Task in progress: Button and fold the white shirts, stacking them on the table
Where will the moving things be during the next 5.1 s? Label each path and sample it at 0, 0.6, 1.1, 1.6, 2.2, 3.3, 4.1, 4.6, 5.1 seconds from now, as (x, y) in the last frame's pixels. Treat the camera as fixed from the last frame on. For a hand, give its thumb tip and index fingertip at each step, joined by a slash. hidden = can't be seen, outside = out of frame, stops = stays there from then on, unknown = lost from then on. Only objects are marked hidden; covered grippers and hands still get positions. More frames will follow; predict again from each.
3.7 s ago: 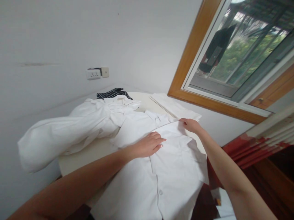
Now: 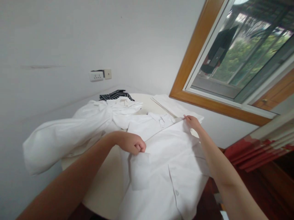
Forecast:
left hand: (134, 155)/(138, 155) (153, 144)/(147, 141) (146, 148)/(147, 145) (146, 146)/(146, 146) (143, 131)/(144, 131) (132, 117)/(130, 118) (135, 118)/(132, 115) (139, 118)/(138, 118) (130, 129)/(131, 130)
right hand: (185, 115)/(185, 119) (182, 119)/(183, 118) (182, 116)/(182, 116) (179, 117)/(178, 115) (175, 125)/(175, 119) (149, 130)/(152, 131) (154, 132)/(157, 133) (160, 128)/(158, 125) (202, 149)/(201, 150)

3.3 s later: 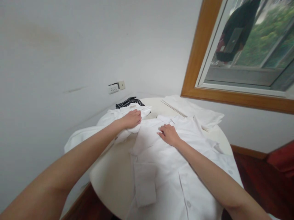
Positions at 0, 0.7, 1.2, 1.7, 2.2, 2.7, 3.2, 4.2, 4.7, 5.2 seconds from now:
left hand: (140, 121)/(139, 123) (144, 121)/(142, 119) (147, 121)/(147, 121) (140, 133)/(141, 134) (136, 152)/(137, 145) (137, 149)/(142, 140) (143, 123)/(143, 123) (151, 124)/(153, 123) (150, 140)/(152, 133) (151, 141)/(153, 134)
right hand: (158, 133)/(161, 134) (163, 134)/(166, 136) (168, 131)/(166, 127) (221, 153)/(220, 154) (224, 154)/(224, 156) (233, 156)/(233, 156) (230, 165)/(229, 163) (210, 155)/(203, 149) (198, 125)/(202, 128) (200, 117)/(204, 120)

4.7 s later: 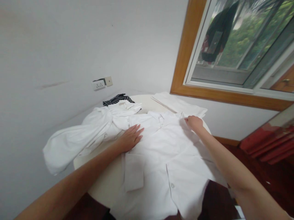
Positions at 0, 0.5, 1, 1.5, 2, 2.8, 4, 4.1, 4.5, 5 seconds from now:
white button-up shirt: (165, 161) (167, 159) (167, 159) (167, 159) (161, 152) (156, 157) (157, 158) (158, 156) (156, 146) (156, 136)
left hand: (141, 136)/(143, 129) (142, 137)/(144, 130) (141, 131)/(142, 126) (140, 118)/(139, 118) (136, 101)/(136, 101) (124, 146)/(136, 143) (151, 164)/(155, 150) (151, 160)/(156, 148) (151, 146)/(155, 137) (151, 136)/(155, 129)
right hand: (185, 120)/(188, 122) (187, 112)/(190, 115) (180, 112)/(184, 113) (182, 109)/(182, 107) (184, 101)/(186, 99) (166, 139)/(160, 135) (164, 152)/(159, 140) (164, 150)/(160, 138) (162, 138)/(159, 129) (162, 128)/(159, 122)

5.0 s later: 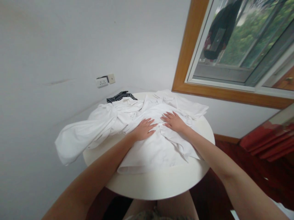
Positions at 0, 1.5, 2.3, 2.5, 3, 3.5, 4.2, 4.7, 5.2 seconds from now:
white button-up shirt: (158, 131) (161, 133) (161, 129) (161, 128) (161, 128) (161, 134) (162, 134) (163, 136) (161, 138)
left hand: (154, 131)/(157, 125) (159, 134)/(164, 130) (159, 127)/(163, 126) (156, 126)/(160, 123) (128, 156)/(129, 146) (110, 161)/(121, 150) (145, 165)/(152, 159) (154, 165)/(157, 167) (156, 144)/(161, 135)
right hand: (165, 124)/(162, 118) (183, 155)/(177, 144) (180, 146)/(178, 152) (192, 138)/(190, 138) (199, 136)/(201, 139) (209, 139)/(210, 139) (186, 165)/(180, 160) (187, 160)/(180, 157) (179, 146)/(174, 136)

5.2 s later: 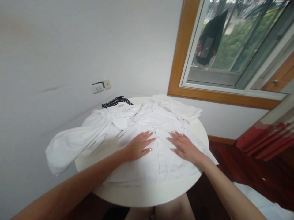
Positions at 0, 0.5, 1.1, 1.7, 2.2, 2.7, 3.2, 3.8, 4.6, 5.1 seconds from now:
white button-up shirt: (156, 142) (158, 152) (159, 154) (159, 159) (159, 155) stops
left hand: (151, 148)/(156, 139) (152, 178)/(160, 161) (156, 173)/(164, 157) (156, 123)/(153, 123) (132, 110)/(134, 109) (144, 115)/(140, 113) (141, 111)/(137, 110) (132, 118)/(137, 118) (128, 116)/(130, 116) (130, 115)/(128, 117)
right hand: (173, 150)/(168, 139) (182, 170)/(175, 157) (171, 153)/(166, 140) (173, 117)/(171, 118) (170, 108)/(168, 108) (166, 112)/(168, 112) (167, 109)/(167, 109) (166, 112)/(166, 112) (165, 111)/(165, 108) (132, 131)/(132, 131)

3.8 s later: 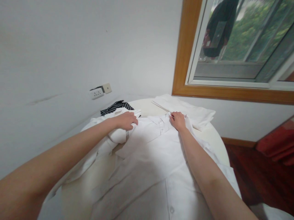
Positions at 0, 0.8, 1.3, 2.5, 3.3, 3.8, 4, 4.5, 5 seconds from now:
white button-up shirt: (164, 172) (164, 174) (164, 175) (166, 171) (164, 154) (167, 175) (168, 181) (166, 193) (166, 196)
left hand: (131, 127)/(137, 127) (127, 125)/(129, 125) (129, 123)/(127, 126) (144, 120)/(141, 120) (146, 101)/(144, 100) (143, 148)/(143, 148) (141, 157)/(144, 156) (152, 144)/(152, 141) (150, 159)/(155, 157)
right hand: (171, 117)/(172, 116) (170, 116)/(170, 113) (131, 144)/(131, 143) (167, 112)/(171, 114) (171, 97)/(172, 96) (190, 143)/(186, 143) (187, 156)/(179, 147) (192, 145)/(181, 138) (187, 155)/(179, 152)

